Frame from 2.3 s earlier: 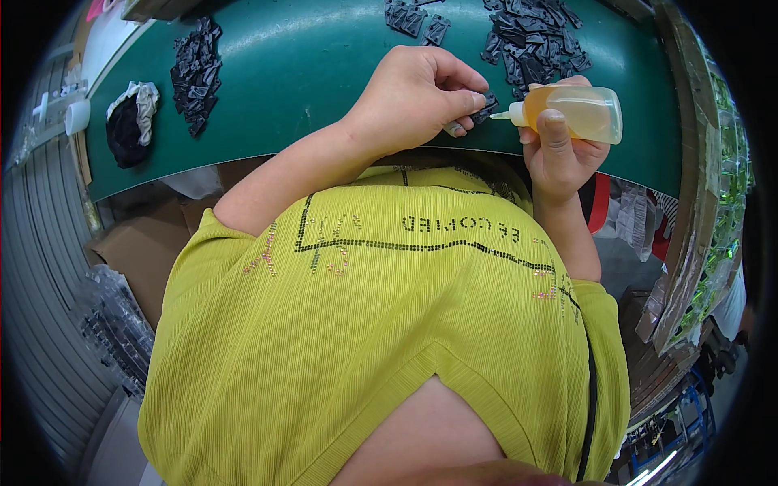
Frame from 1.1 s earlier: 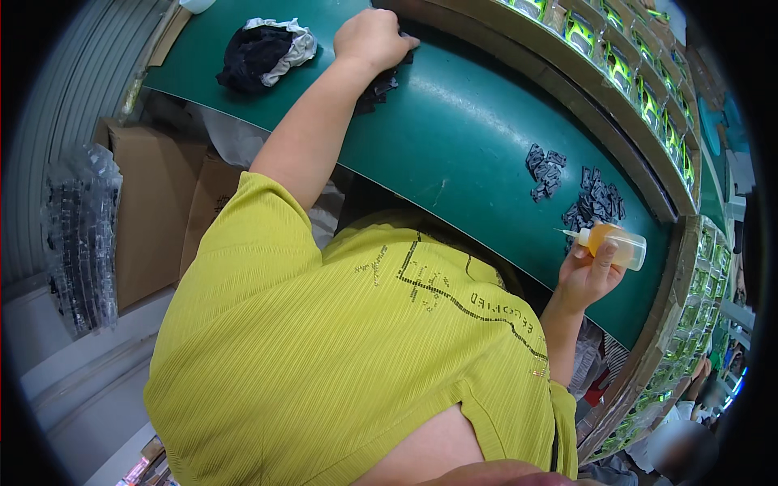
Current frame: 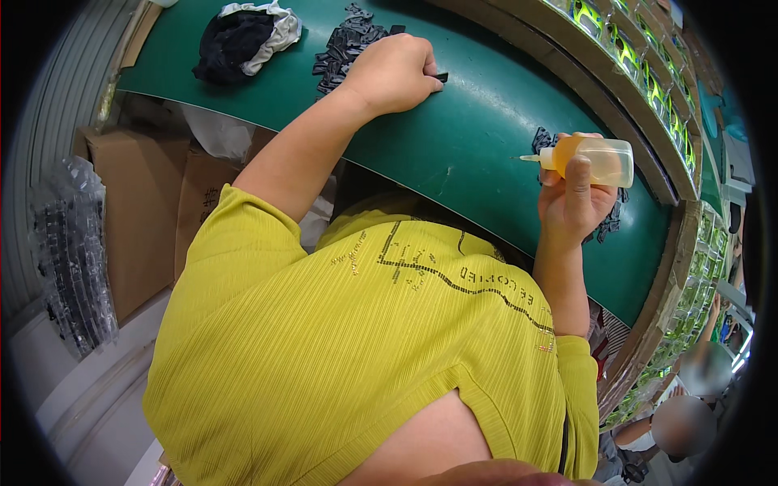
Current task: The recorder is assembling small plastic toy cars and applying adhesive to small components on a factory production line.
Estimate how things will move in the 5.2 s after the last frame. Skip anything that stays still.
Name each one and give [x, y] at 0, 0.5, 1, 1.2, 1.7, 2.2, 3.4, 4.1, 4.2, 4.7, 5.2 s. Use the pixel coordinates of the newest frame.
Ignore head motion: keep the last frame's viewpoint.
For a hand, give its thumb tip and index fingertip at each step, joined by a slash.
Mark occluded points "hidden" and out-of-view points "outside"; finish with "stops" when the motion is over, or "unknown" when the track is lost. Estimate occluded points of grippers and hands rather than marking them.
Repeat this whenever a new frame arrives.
squeeze bottle of amber glue: [591, 160] [615, 201] [578, 191] [575, 188] [572, 183] [567, 187] [584, 182] [579, 185] [575, 184] [569, 179] [568, 185]
small black plastic part: [439, 78] [468, 120] [498, 169] [497, 168] [498, 168] [496, 170] [491, 110] stops
small black plastic part: hidden [422, 78] [422, 78] [422, 78] [422, 78] [422, 78] hidden [493, 168] stops
left hand: [435, 81]/[424, 68] [481, 167]/[488, 162] [498, 182]/[499, 163] [498, 177]/[499, 163] [498, 176]/[500, 164] [501, 165]/[500, 160] [428, 84]/[421, 70] [495, 171]/[495, 158] [494, 170]/[495, 158] [495, 173]/[495, 162] [495, 165]/[496, 158]
right hand: [577, 160]/[586, 140] [619, 206]/[608, 173] [555, 182]/[562, 174] [553, 177]/[559, 170] [548, 173]/[555, 167] [549, 182]/[554, 172] [579, 180]/[577, 166] [565, 178]/[568, 170] [558, 175]/[559, 169] [547, 172]/[552, 164] [550, 182]/[554, 170]

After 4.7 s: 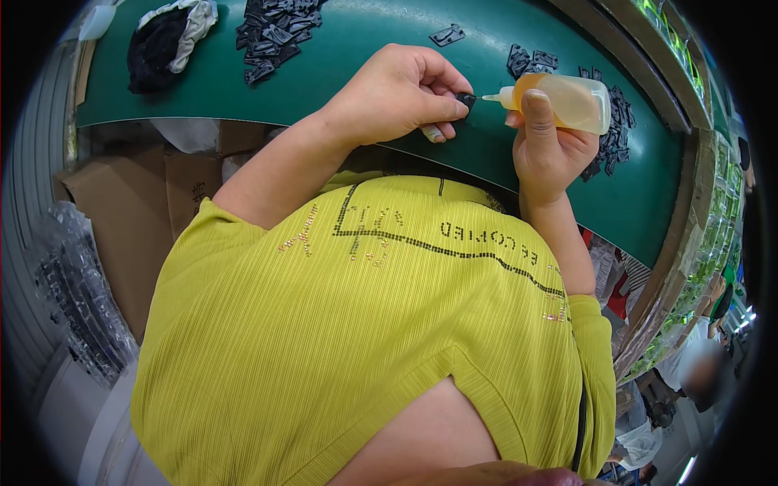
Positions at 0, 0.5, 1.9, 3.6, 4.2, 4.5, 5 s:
squeeze bottle of amber glue: [559, 102] [559, 110] [575, 99] [559, 100] [562, 104] [545, 106] [573, 94]
small black plastic part: [464, 102] [463, 104] [419, 27] stops
small black plastic part: hidden hidden outside [461, 98] stops
left hand: [466, 106]/[466, 94] [465, 98]/[466, 90] outside [459, 99]/[462, 88] [459, 95]/[461, 87] stops
right hand: [529, 96]/[534, 86] [534, 109]/[538, 93] [567, 97]/[562, 82] [528, 92]/[534, 84] [542, 103]/[544, 87] [516, 105]/[519, 90] [556, 92]/[554, 79]

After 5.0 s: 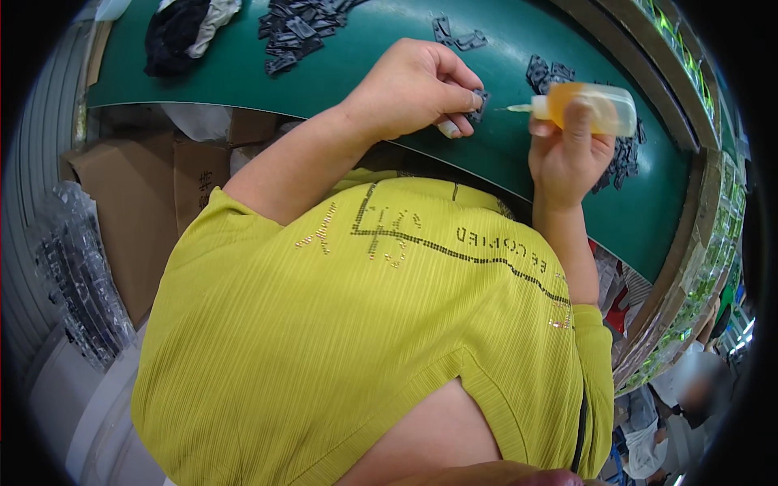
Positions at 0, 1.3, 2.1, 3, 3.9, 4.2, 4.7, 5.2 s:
squeeze bottle of amber glue: [588, 109] [588, 113] [573, 112] [558, 117] [585, 111] [586, 113] [580, 113] [574, 112]
small black plastic part: [479, 106] [430, 14] stops
small black plastic part: hidden [467, 88] [479, 109] [478, 115] [446, 33] stops
small black plastic part: hidden hidden hidden hidden outside outside [477, 112] [479, 114]
left hand: [481, 98]/[479, 92] [463, 79]/[465, 70] [480, 107]/[482, 99] [482, 104]/[482, 99] outside outside [476, 105]/[480, 96] [478, 110]/[481, 100]
right hand: [572, 105]/[571, 93] [577, 108]/[578, 94] [548, 105]/[552, 95] [529, 117]/[532, 102] [577, 111]/[574, 96] [576, 110]/[577, 97] [561, 106]/[563, 96] [548, 105]/[551, 95]

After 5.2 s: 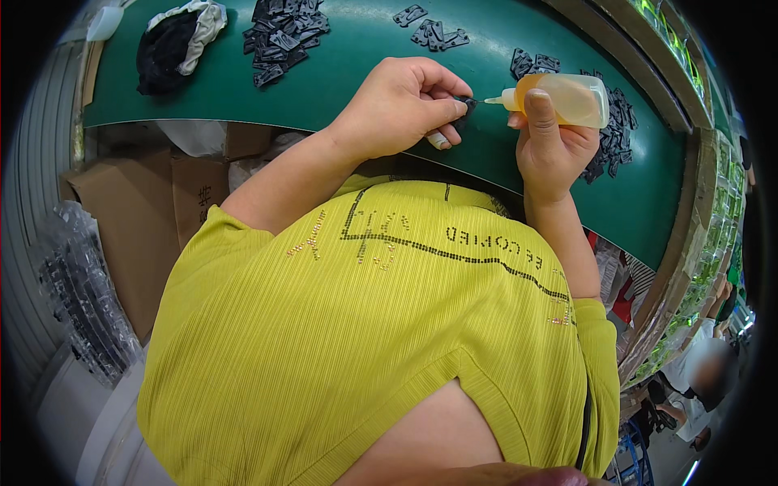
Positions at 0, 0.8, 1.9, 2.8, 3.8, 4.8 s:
squeeze bottle of amber glue: [559, 100] [548, 106] [581, 100] [577, 101] [562, 99] [540, 103]
small black plastic part: [464, 111] [465, 112] [426, 19] stops
small black plastic part: hidden hidden hidden [456, 86] [464, 104] [463, 109]
left hand: [464, 107]/[466, 96] [465, 103]/[466, 95] [428, 31]/[425, 16] [450, 86]/[453, 70] [463, 104]/[466, 94] [464, 100]/[466, 94]
right hand: [533, 95]/[535, 85] [524, 107]/[525, 94] [583, 99]/[572, 86] [578, 100]/[564, 83] [537, 94]/[540, 84] [509, 104]/[513, 93]

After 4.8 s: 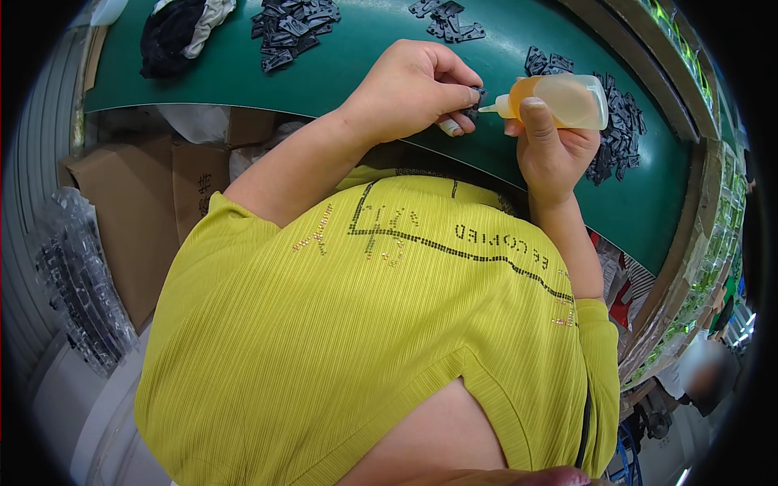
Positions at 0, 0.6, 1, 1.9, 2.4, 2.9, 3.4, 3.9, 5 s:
squeeze bottle of amber glue: [556, 102] [588, 96] [581, 97] [586, 99] [576, 101] [590, 102] [562, 102] [566, 94] [583, 97]
small black plastic part: [475, 103] [454, 15] hidden hidden hidden hidden hidden hidden hidden
small black plastic part: hidden hidden outside [473, 89] [478, 100] [476, 101] [477, 100] [477, 99] hidden
left hand: [477, 94]/[478, 88] [457, 34]/[454, 17] outside [472, 89]/[478, 75] [479, 102]/[479, 90] [478, 97]/[480, 89] unknown
right hand: [524, 101]/[528, 90] [582, 92]/[579, 79] [573, 94]/[570, 81] [571, 94]/[572, 82] [552, 93]/[554, 85] [572, 94]/[572, 82] [536, 101]/[536, 90] [538, 93]/[540, 82] [574, 93]/[570, 81]

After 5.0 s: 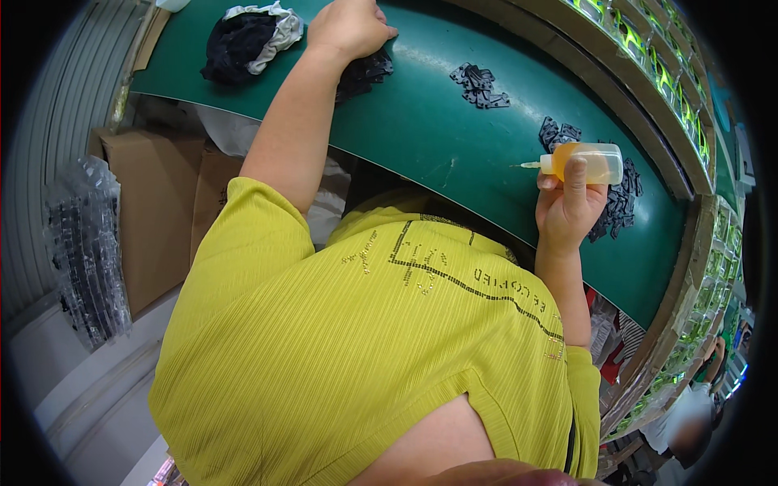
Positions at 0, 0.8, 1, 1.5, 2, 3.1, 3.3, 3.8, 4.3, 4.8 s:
small black plastic part: hidden [494, 152] [494, 153] [495, 154] [493, 159] [493, 132] [489, 110] [473, 56] stops
left hand: [390, 28]/[374, 26] [496, 155]/[497, 148] [497, 157]/[498, 149] [497, 157]/[498, 149] [500, 151]/[500, 147] [499, 126]/[499, 116] [477, 86]/[472, 66] [387, 57]/[367, 56] [388, 55]/[364, 44] [406, 34]/[390, 34]
right hand: [577, 160]/[576, 149] [560, 158]/[562, 153] [556, 158]/[559, 150] [552, 155]/[556, 146] [553, 163]/[554, 150] [588, 156]/[587, 146] [587, 159]/[583, 149] [583, 158]/[579, 146] stops

